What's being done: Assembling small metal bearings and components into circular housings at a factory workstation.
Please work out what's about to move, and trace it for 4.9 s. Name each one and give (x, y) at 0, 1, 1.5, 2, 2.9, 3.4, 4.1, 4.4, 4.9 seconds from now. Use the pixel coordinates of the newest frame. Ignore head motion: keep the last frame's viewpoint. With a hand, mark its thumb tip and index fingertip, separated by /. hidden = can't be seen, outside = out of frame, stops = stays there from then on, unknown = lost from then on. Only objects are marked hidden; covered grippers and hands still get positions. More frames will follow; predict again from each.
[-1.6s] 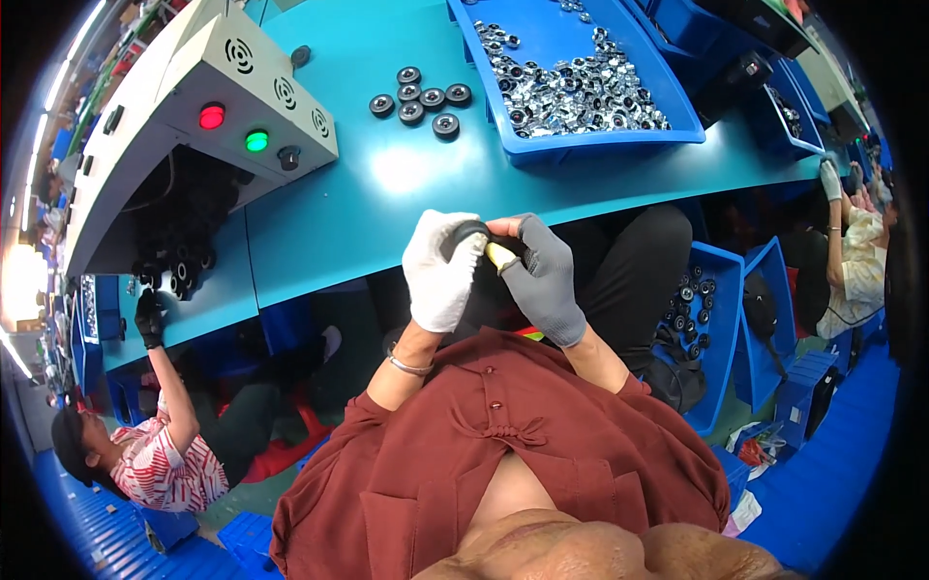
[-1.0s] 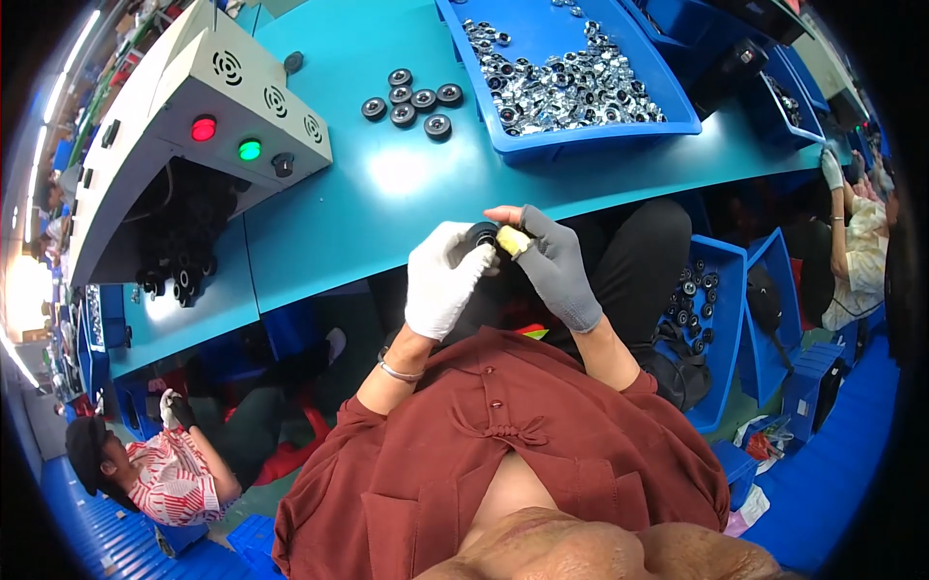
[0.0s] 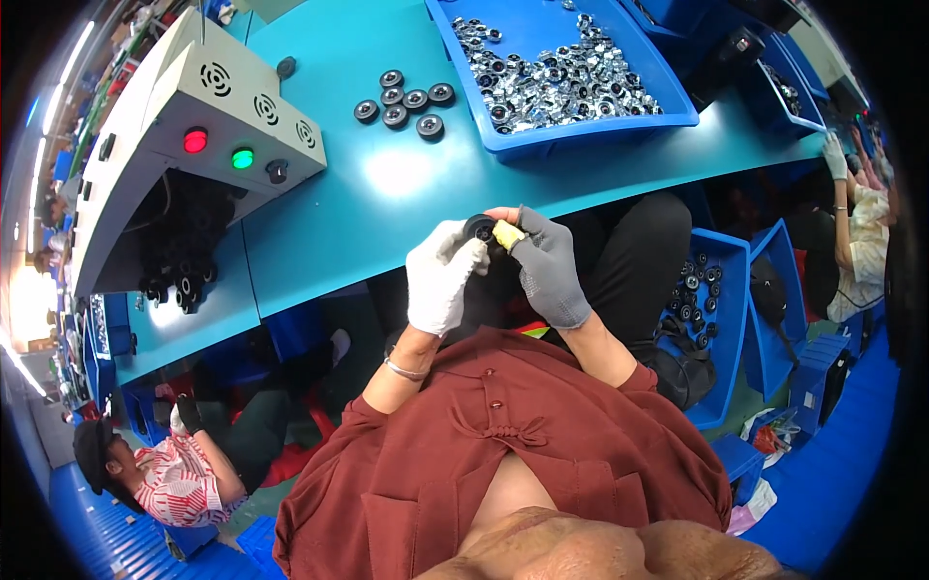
black rubber wheel with metal hub: (480, 232) (469, 226) (477, 233) (483, 235) (496, 242) (498, 241) (490, 240) stops
left hand: (480, 243)/(481, 225) (478, 237)/(471, 219) (481, 242)/(480, 237) (482, 238)/(484, 243) (494, 244)/(497, 248) (502, 245)/(507, 241) (464, 232)/(498, 226) (487, 243)/(489, 233) (482, 238)/(489, 234)
right hand: (503, 233)/(485, 221) (498, 237)/(491, 225) (503, 233)/(482, 217) (504, 242)/(484, 211) (502, 254)/(492, 222) (505, 255)/(492, 221) (496, 257)/(494, 219) (510, 251)/(509, 231) (512, 238)/(501, 226)

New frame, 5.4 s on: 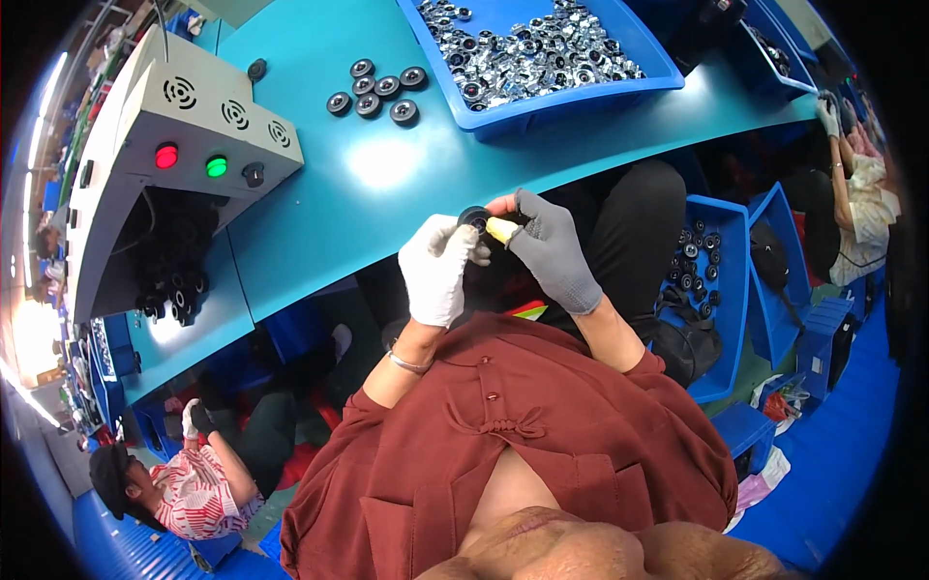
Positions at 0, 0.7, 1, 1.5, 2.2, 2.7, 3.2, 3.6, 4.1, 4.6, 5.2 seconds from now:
black rubber wheel with metal hub: (475, 223) (480, 231) (489, 239) (486, 237) (489, 239) (490, 238) (498, 239) (495, 256) (514, 279) (510, 248) (503, 216)
left hand: (471, 227)/(474, 229) (463, 228)/(473, 239) (471, 233)/(482, 242) (478, 239)/(483, 222) (465, 241)/(496, 228) (471, 243)/(494, 228) (485, 246)/(493, 243) (477, 255)/(487, 255) (513, 288)/(515, 267) (518, 264)/(522, 249) (509, 227)/(508, 213)
right hand: (497, 225)/(488, 217) (490, 248)/(480, 213) (494, 258)/(486, 217) (501, 255)/(491, 221) (502, 258)/(494, 222) (504, 258)/(492, 219) (500, 259)/(499, 220) (492, 276)/(494, 239) (502, 310)/(507, 280) (503, 265)/(494, 233) (513, 228)/(499, 195)

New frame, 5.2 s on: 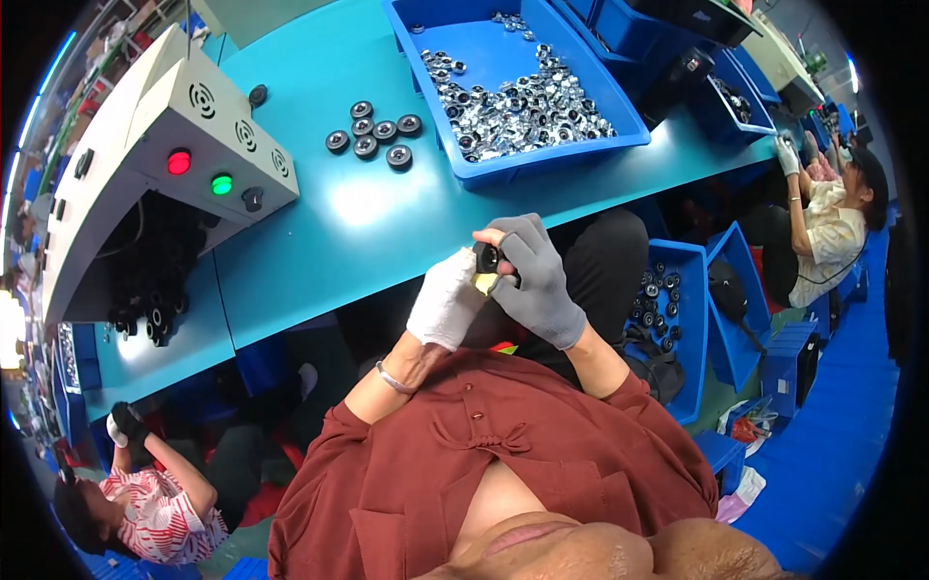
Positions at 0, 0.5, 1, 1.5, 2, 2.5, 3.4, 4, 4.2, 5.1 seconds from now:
black rubber wheel with metal hub: (486, 258) (487, 259) (483, 259) (471, 266) (472, 268) (479, 276) (423, 244) (422, 250) (423, 253) (448, 249)
left hand: (490, 269)/(489, 256) (463, 245)/(491, 239) (479, 265)/(480, 249) (474, 271)/(469, 258) (473, 279)/(470, 263) (472, 287)/(472, 270) (416, 249)/(424, 235) (400, 254)/(414, 252) (411, 256)/(422, 243) (430, 251)/(441, 246)
right hand: (495, 269)/(486, 239) (496, 270)/(490, 243) (501, 269)/(495, 247) (494, 276)/(482, 258) (482, 268)/(480, 257) (489, 266)/(480, 267) (434, 264)/(408, 237) (433, 262)/(412, 238) (438, 263)/(413, 240) (456, 261)/(439, 231)

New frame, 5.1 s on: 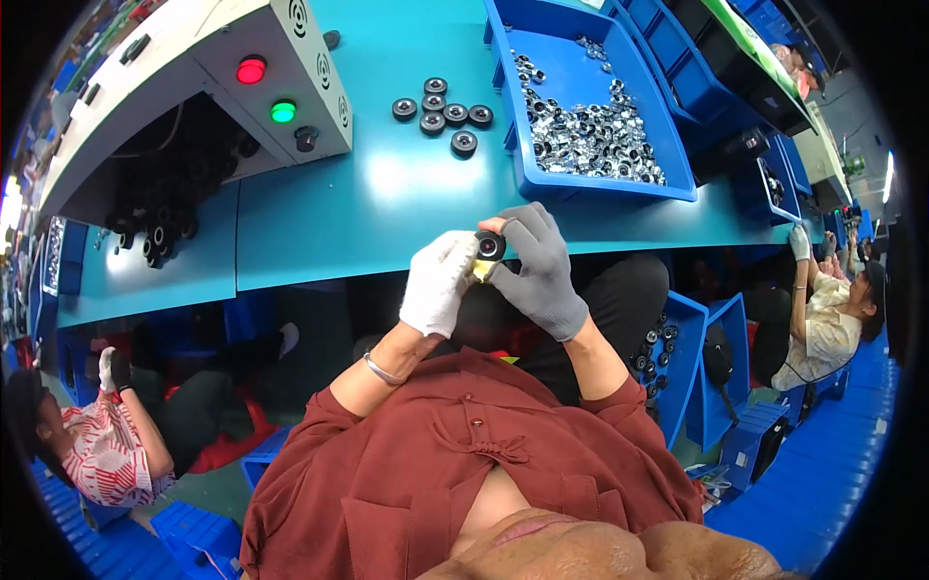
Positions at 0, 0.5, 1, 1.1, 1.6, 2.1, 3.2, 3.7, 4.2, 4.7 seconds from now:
black rubber wheel with metal hub: (489, 246) (483, 247) (498, 253) (499, 255) (496, 245) (500, 243) (475, 228) (442, 138) (434, 120) (434, 120)
left hand: (471, 244)/(480, 241) (497, 255)/(493, 239) (502, 270)/(505, 250) (496, 269)/(498, 251) (485, 244)/(500, 234) (490, 243)/(499, 238) (451, 232)/(473, 240) (302, 223)/(305, 208) (275, 80)/(275, 76) (276, 90)/(277, 84)
right hand: (496, 260)/(489, 227) (495, 261)/(490, 232) (501, 270)/(500, 233) (498, 272)/(500, 236) (510, 259)/(513, 217) (521, 257)/(512, 241) (473, 245)/(464, 203) (442, 142)/(445, 131) (486, 102)/(480, 73) (586, 113)/(589, 99)

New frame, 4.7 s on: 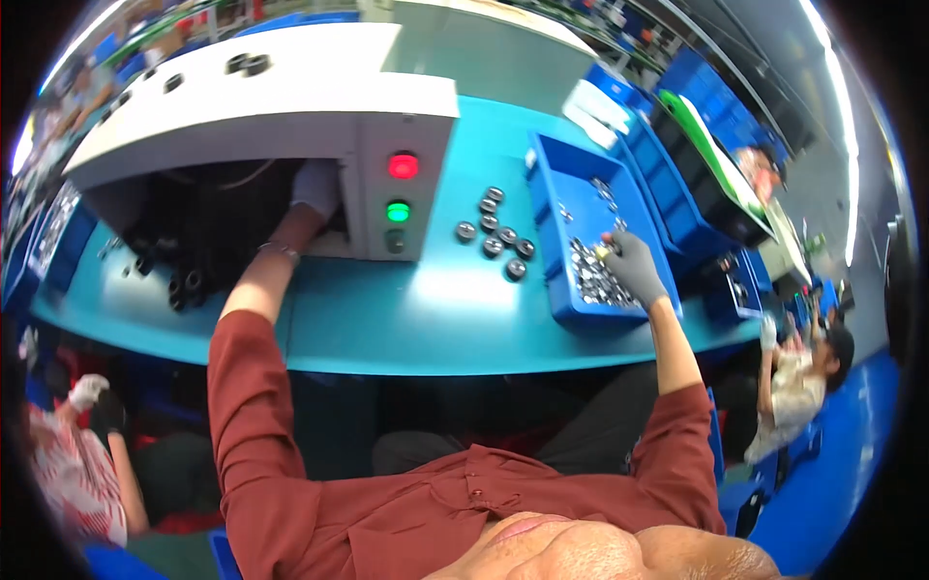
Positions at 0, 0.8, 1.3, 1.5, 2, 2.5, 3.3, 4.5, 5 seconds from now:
black rubber ring tire: hidden hidden (436, 327) (485, 341) (509, 341) (509, 342) (525, 353) stops
shiny metal hub: hidden hidden hidden hidden (612, 254) (616, 255) (541, 349) (568, 350) (565, 353)
left hand: (345, 170)/(345, 164) (330, 172)/(326, 161) (432, 329)/(436, 307) (496, 362)/(486, 318) (519, 362)/(492, 298) (521, 361)/(494, 306) (526, 368)/(520, 341) (523, 360)/(531, 339) (523, 359)/(520, 331)
right hand: (608, 254)/(610, 242) (563, 223)/(569, 221) (591, 228)/(588, 219) (608, 230)/(597, 228) (624, 254)/(614, 248) (633, 265)/(620, 254) (549, 355)/(540, 339) (573, 358)/(567, 340) (572, 359)/(565, 343)

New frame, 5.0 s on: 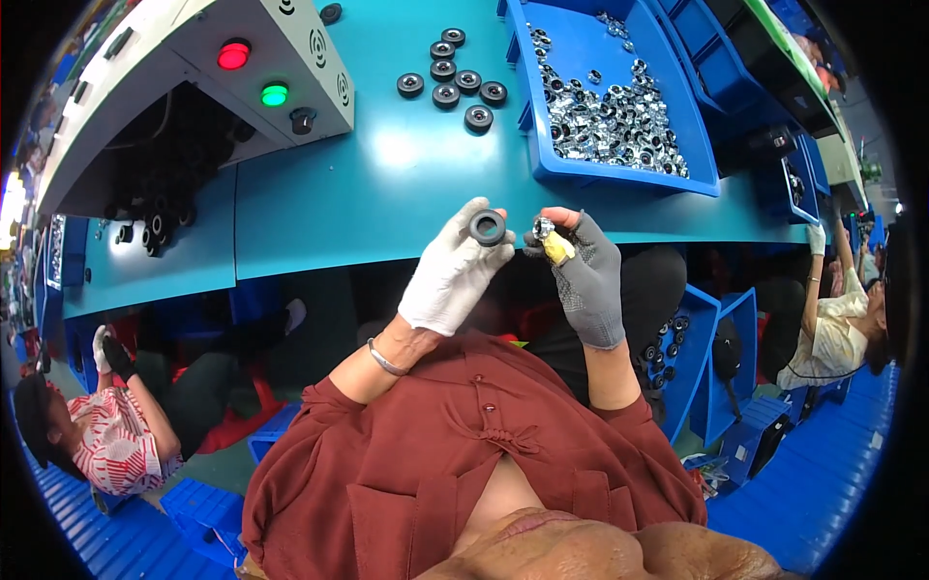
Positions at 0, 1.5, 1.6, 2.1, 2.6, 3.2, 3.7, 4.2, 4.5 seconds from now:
shiny metal hub: (543, 228) (531, 235) (531, 235) (531, 236) (529, 237) (529, 230) (494, 232) (493, 240) (489, 242)
left hand: (473, 241)/(482, 200) (467, 238)/(470, 198) (470, 241)/(471, 200) (465, 243)/(469, 200) (437, 220)/(469, 213) (446, 222)/(483, 208) (466, 231)/(493, 206) (492, 241)/(496, 221) (496, 245)/(493, 218)
right hand: (551, 237)/(544, 214) (538, 245)/(531, 221) (538, 245)/(531, 222) (538, 246)/(532, 223) (537, 247)/(531, 223) (534, 243)/(529, 217) (511, 242)/(497, 216) (506, 254)/(508, 219) (500, 252)/(504, 230)

